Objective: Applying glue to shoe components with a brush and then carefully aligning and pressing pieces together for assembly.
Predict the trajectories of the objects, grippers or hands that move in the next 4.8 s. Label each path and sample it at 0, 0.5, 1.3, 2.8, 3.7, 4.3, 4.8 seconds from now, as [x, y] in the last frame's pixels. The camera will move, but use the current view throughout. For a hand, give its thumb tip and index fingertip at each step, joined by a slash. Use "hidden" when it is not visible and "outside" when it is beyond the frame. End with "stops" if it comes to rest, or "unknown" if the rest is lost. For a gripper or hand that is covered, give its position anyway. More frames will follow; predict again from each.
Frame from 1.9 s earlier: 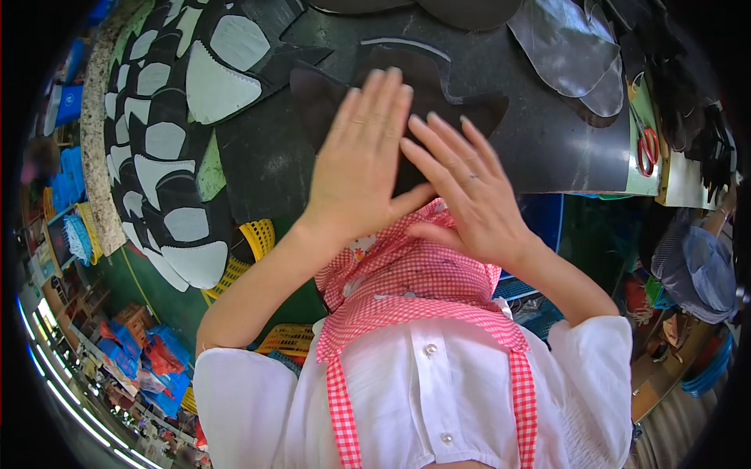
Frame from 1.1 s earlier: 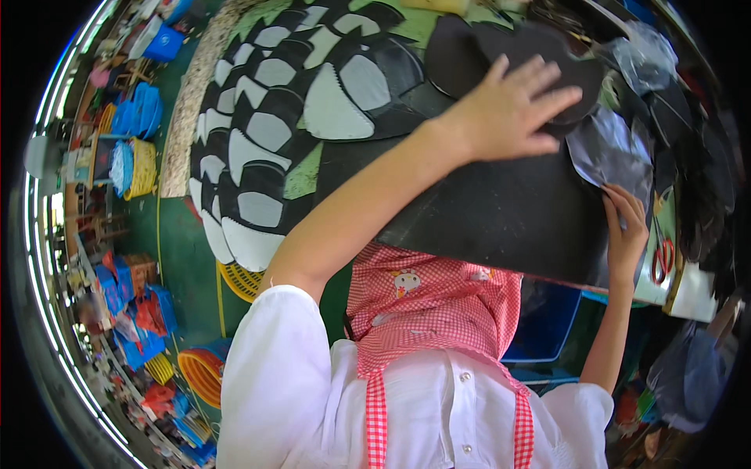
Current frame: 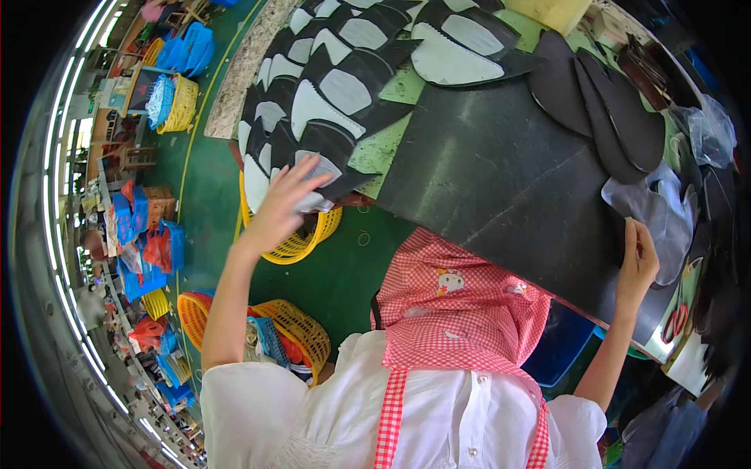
black shoe upper with white patches: [315, 178] [497, 180] [507, 181] stops
dark fabric lining piece: [651, 217] [622, 220] [604, 240] [596, 244] [595, 263] [560, 219] [498, 191]
clear plastic backing film: hidden hidden hidden hidden [598, 228] [514, 334] [485, 302]
left hand: [299, 214]/[320, 174] [558, 267]/[557, 250] [558, 264]/[542, 274] [575, 225]/[570, 228] [604, 207]/[593, 221] [542, 150]/[520, 188] [477, 103]/[489, 97]
right hand: [632, 227]/[630, 222] [596, 246]/[601, 236] [586, 270]/[585, 266] [573, 283]/[589, 251] [623, 229]/[608, 236] [541, 368]/[537, 350] [506, 320]/[516, 312]

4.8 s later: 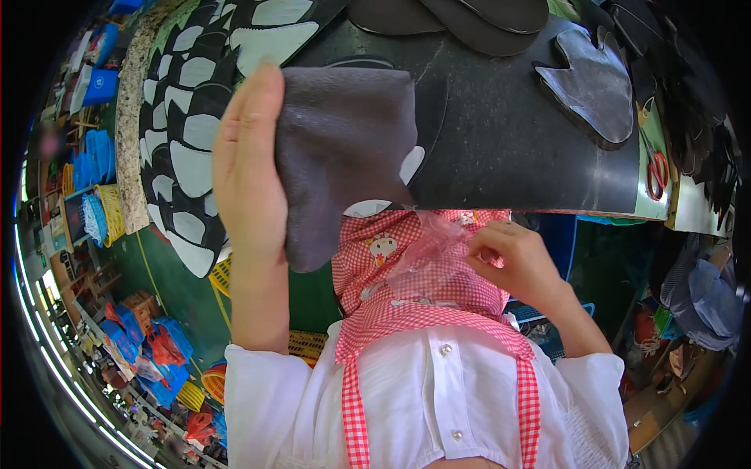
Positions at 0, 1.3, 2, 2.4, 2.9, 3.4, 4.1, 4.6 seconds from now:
black shoe upper with white patches: [427, 129] [427, 129] [427, 129] [352, 126] [366, 129] [367, 124] outside outside
dark fabric lining piece: [343, 147] [405, 217] [389, 151] [385, 144] [383, 139] [375, 132] outside outside
clear plastic backing film: [432, 252] [486, 244] stops
left hand: [261, 82]/[288, 63] [319, 203]/[317, 201] [297, 135]/[288, 136] [432, 201]/[393, 111] [394, 220]/[422, 196] [409, 234]/[414, 156] [283, 186]/[278, 152] [201, 195]/[196, 152]
right hand: [465, 259]/[470, 247] [437, 190]/[446, 189] [407, 105]/[414, 92] [423, 106]/[429, 92] [445, 132]/[438, 110] [412, 145]/[395, 89] [500, 20]/[504, 4] [616, 140]/[616, 122]

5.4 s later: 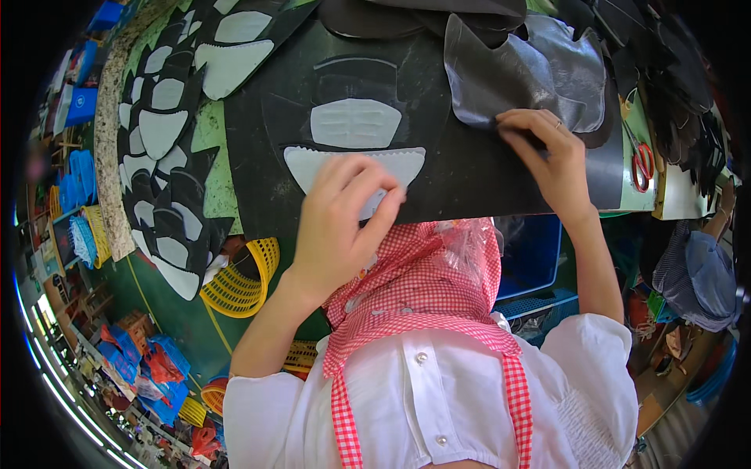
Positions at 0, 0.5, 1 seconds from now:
dark fabric lining piece: [499, 80] [474, 189] [498, 201]
left hand: [394, 193]/[392, 181] [448, 184]/[443, 210] [462, 225]/[453, 231]
right hand: [513, 144]/[505, 123] [474, 194]/[468, 177] [487, 224]/[476, 210]

